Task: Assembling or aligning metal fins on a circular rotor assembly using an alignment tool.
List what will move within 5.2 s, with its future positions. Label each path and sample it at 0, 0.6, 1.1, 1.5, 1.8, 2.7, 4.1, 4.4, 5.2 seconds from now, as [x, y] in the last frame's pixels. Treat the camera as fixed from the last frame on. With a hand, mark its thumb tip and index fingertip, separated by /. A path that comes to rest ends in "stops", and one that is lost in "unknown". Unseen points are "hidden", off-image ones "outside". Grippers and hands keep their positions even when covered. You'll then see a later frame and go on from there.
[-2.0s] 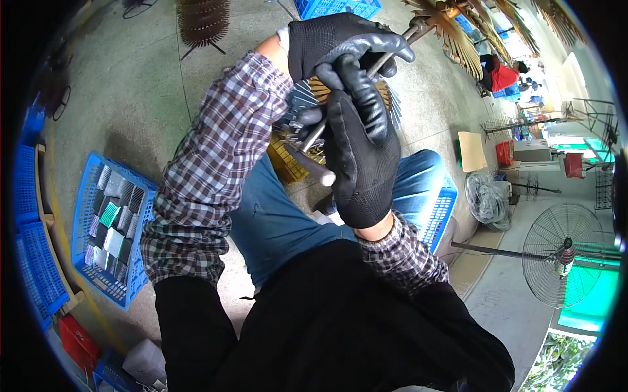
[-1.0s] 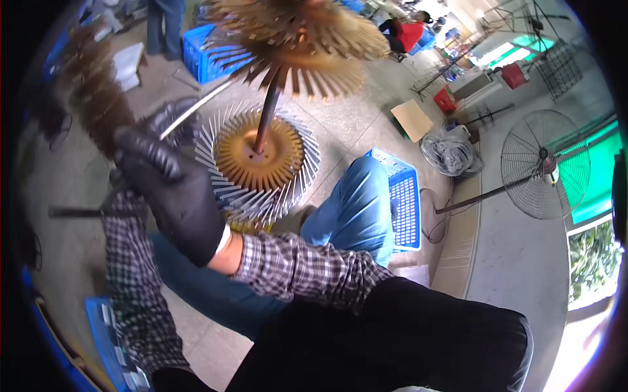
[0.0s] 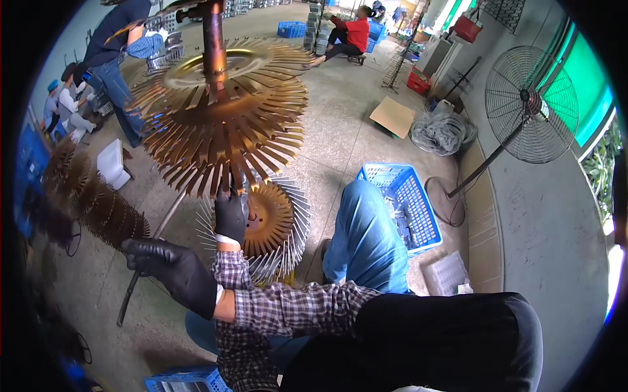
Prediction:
metal T-handle socket wrench: [157, 233] [209, 249] [239, 269] [215, 284] [175, 244] [294, 231] [350, 185] [355, 199] [330, 226]
bronze slotted fin disc: [226, 147] [226, 147] [226, 147] [226, 147] [226, 147] [226, 147] [226, 147] [226, 147] [241, 151]
tall rack shaft with finned discs: [234, 171] [242, 167] [247, 141] [245, 150] [249, 138] [253, 138] [234, 182] [225, 179] [249, 184]
left hand: [246, 182]/[244, 181] [246, 179]/[247, 174] [249, 154]/[252, 145] [255, 183]/[259, 171] [266, 177]/[268, 166] [261, 155]/[261, 148] [235, 201]/[242, 181] [220, 190]/[228, 170] [214, 177]/[223, 162]
right hand: [145, 262]/[132, 243] [208, 288]/[185, 276] [246, 274]/[221, 262] [210, 271]/[185, 248] [161, 240]/[146, 220] [313, 245]/[282, 228] [382, 191]/[351, 200] [360, 193]/[330, 185] [355, 227]/[317, 214]

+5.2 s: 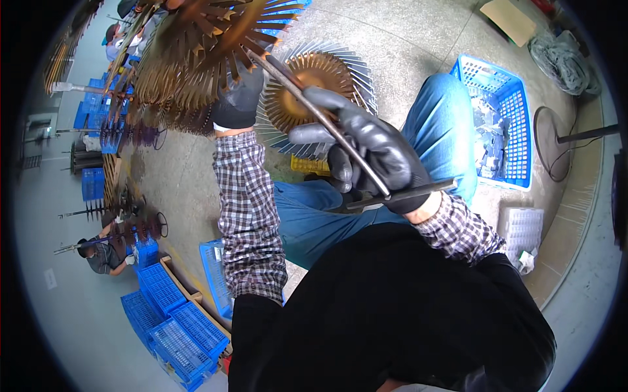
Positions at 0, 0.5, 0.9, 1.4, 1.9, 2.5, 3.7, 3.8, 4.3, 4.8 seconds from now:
metal T-handle socket wrench: [326, 123] [299, 144] [314, 147] [362, 107] [386, 1] outside [374, 10] [377, 8] [369, 5] [379, 27]
bronze slotted fin disc: [231, 44] [230, 41] [227, 46] [236, 47] [224, 43] [214, 57] [215, 60] [223, 53] [220, 58] [230, 66]
tall rack shaft with finned discs: [275, 67] [275, 67] [275, 67] [267, 64] [245, 69] [246, 74] [264, 74] stops
left hand: [246, 65]/[252, 49] [256, 69]/[254, 52] [258, 65]/[257, 49] [258, 102]/[275, 110] [233, 71]/[227, 60] [225, 63]/[228, 46] [239, 86]/[234, 65] [242, 79]/[236, 57] [232, 91]/[225, 67] [219, 132]/[205, 112]
right hand: [358, 130]/[318, 105] [362, 238]/[347, 146] [357, 189]/[337, 134] [462, 114]/[400, 97] outside [450, 8]/[425, 14] [445, 9]/[415, 7] [428, 15]/[396, 18] [429, 30]/[402, 20] [442, 45]/[441, 46]

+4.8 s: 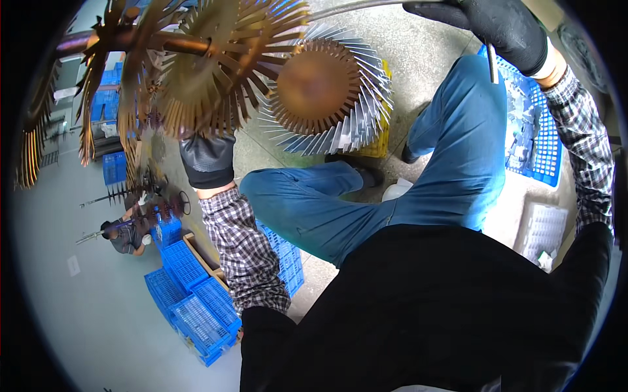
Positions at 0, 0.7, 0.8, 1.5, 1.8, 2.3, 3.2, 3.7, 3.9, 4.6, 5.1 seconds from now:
metal T-handle socket wrench: [397, 2] [395, 41] [389, 48] [392, 55] [390, 55] [394, 60] [399, 62] [398, 57] [399, 58] [401, 61] [405, 62]
bronze slotted fin disc: [224, 61] [262, 71] [267, 75] hidden hidden hidden hidden [289, 77] [284, 78] [276, 83] [276, 87]
left hand: [227, 124]/[210, 105] [240, 77]/[250, 63] [239, 106]/[247, 89] unknown
right hand: [474, 27]/[472, 28] [435, 62]/[422, 53] [436, 49]/[431, 32] [428, 60]/[431, 45] [429, 53]/[433, 44] [440, 78]/[423, 72] [447, 44]/[433, 55] [447, 50]/[442, 32] [452, 49]/[438, 36] [456, 66]/[441, 35] [442, 68]/[435, 48]

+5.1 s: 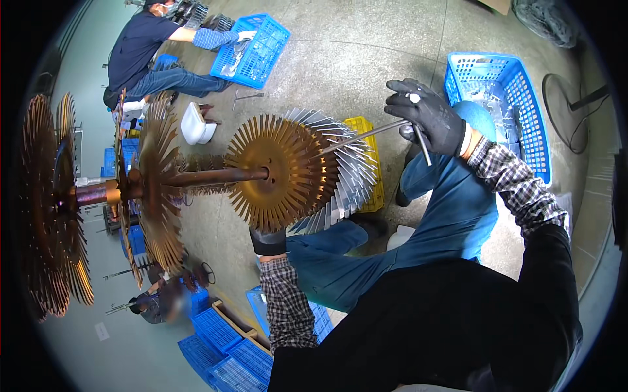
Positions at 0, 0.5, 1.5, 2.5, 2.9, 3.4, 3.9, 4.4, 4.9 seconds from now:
metal T-handle socket wrench: [370, 134] [366, 134] [361, 132] [352, 101] [338, 101] [333, 109] [329, 112] [341, 111] [346, 110]
bronze slotted fin disc: [270, 172] [278, 166] [284, 160] [282, 151] [268, 155] [240, 176] [236, 184] [257, 173] [271, 167]
left hand: [285, 205]/[285, 205] [279, 210]/[269, 198] [270, 202]/[274, 193] [275, 195]/[273, 181] [267, 197]/[267, 181] [268, 202]/[263, 194] [265, 214]/[258, 200] [284, 212]/[277, 198] [287, 211]/[283, 199]
right hand: [404, 128]/[394, 110] [400, 111]/[397, 115] [401, 101]/[398, 116] [379, 58]/[373, 77] [360, 59]/[358, 76] [348, 73]/[351, 86] [349, 75]/[353, 84] [361, 67]/[363, 90] [367, 62]/[372, 86]

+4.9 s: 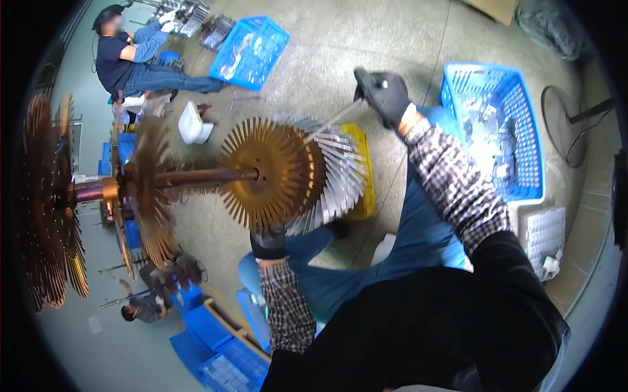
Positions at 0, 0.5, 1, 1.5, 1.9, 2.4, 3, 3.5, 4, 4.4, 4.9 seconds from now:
metal T-handle socket wrench: [333, 121] [351, 113] [367, 103] [363, 97] [377, 93] [414, 75] [405, 81] [363, 103] [369, 95] [347, 118] [346, 132]
bronze slotted fin disc: [260, 173] [281, 161] [285, 158] [279, 157] [277, 163] [280, 157] [286, 151] [282, 156] [247, 184] [223, 195] [222, 198]
left hand: [275, 217]/[271, 205] [271, 212]/[273, 199] [274, 200]/[275, 187] [274, 200]/[271, 185] [272, 204]/[270, 189] [283, 199]/[280, 187] [288, 194]/[284, 181] [282, 211]/[276, 195] [245, 233]/[235, 219] [240, 232]/[234, 221] [233, 234]/[225, 221]
right hand: [355, 73]/[359, 96] [372, 72]/[376, 94] [382, 72]/[388, 89] [377, 62]/[378, 77] [390, 63]/[395, 78] [433, 55]/[432, 61] [411, 71]/[410, 76] [379, 65]/[389, 88] [404, 82]/[403, 99] [386, 108]/[377, 98] [381, 111]/[368, 102]

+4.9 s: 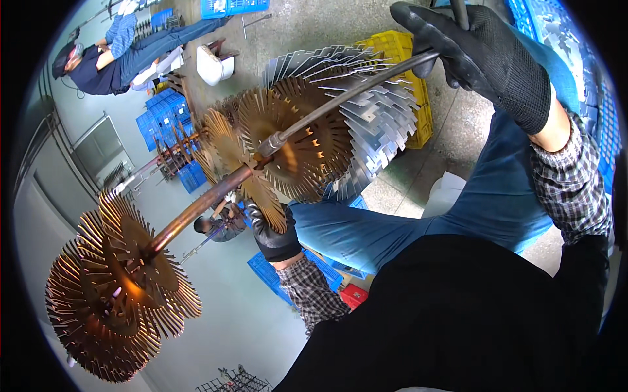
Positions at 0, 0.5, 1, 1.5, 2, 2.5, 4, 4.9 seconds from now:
metal T-handle socket wrench: [361, 87] [345, 93] [328, 103] [337, 77] [357, 55] [369, 59] [395, 22] [416, 4]
bronze slotted fin disc: [245, 171] [247, 170] [254, 164] [262, 153] [264, 147] [278, 138] [261, 152] [261, 152]
left hand: [266, 205]/[256, 192] [272, 199]/[262, 187] [273, 197]/[267, 183] [271, 191]/[266, 176] [264, 187]/[264, 172] [281, 179]/[265, 169] [268, 191]/[250, 183] [274, 176]/[247, 170]
right hand: [418, 44]/[392, 24] [382, 34]/[368, 26] [392, 63]/[382, 52] [396, 12]/[376, 23] outside [466, 41]/[392, 0] outside/[450, 21] outside/[464, 16]

